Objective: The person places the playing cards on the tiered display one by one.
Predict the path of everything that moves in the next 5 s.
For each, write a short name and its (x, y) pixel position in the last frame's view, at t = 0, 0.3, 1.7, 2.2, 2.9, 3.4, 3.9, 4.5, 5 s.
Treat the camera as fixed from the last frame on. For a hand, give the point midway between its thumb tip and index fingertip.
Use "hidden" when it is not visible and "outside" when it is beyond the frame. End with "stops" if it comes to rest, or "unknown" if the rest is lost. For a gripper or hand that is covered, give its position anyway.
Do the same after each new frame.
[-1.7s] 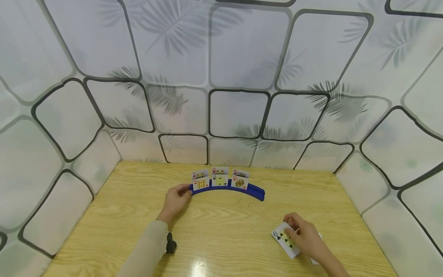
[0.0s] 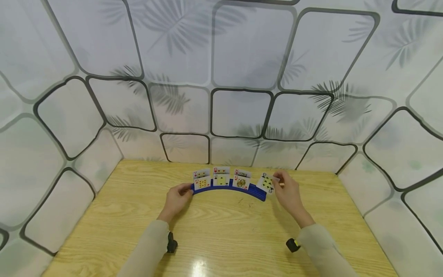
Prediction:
right hand: (273, 178) (270, 176) (264, 177) (264, 177) (271, 181) (286, 192) (303, 208) (312, 225) (312, 234)

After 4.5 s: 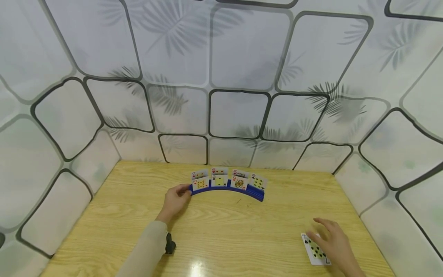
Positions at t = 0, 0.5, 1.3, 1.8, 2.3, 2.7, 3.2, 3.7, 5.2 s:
seven of spades playing card: (316, 249) (316, 249) (313, 248) (312, 248) (313, 247) (310, 237) (292, 218) (276, 206) (256, 189)
right hand: (309, 225) (309, 233) (308, 235) (309, 235) (311, 233) (310, 223) (292, 210) (276, 199) (259, 187)

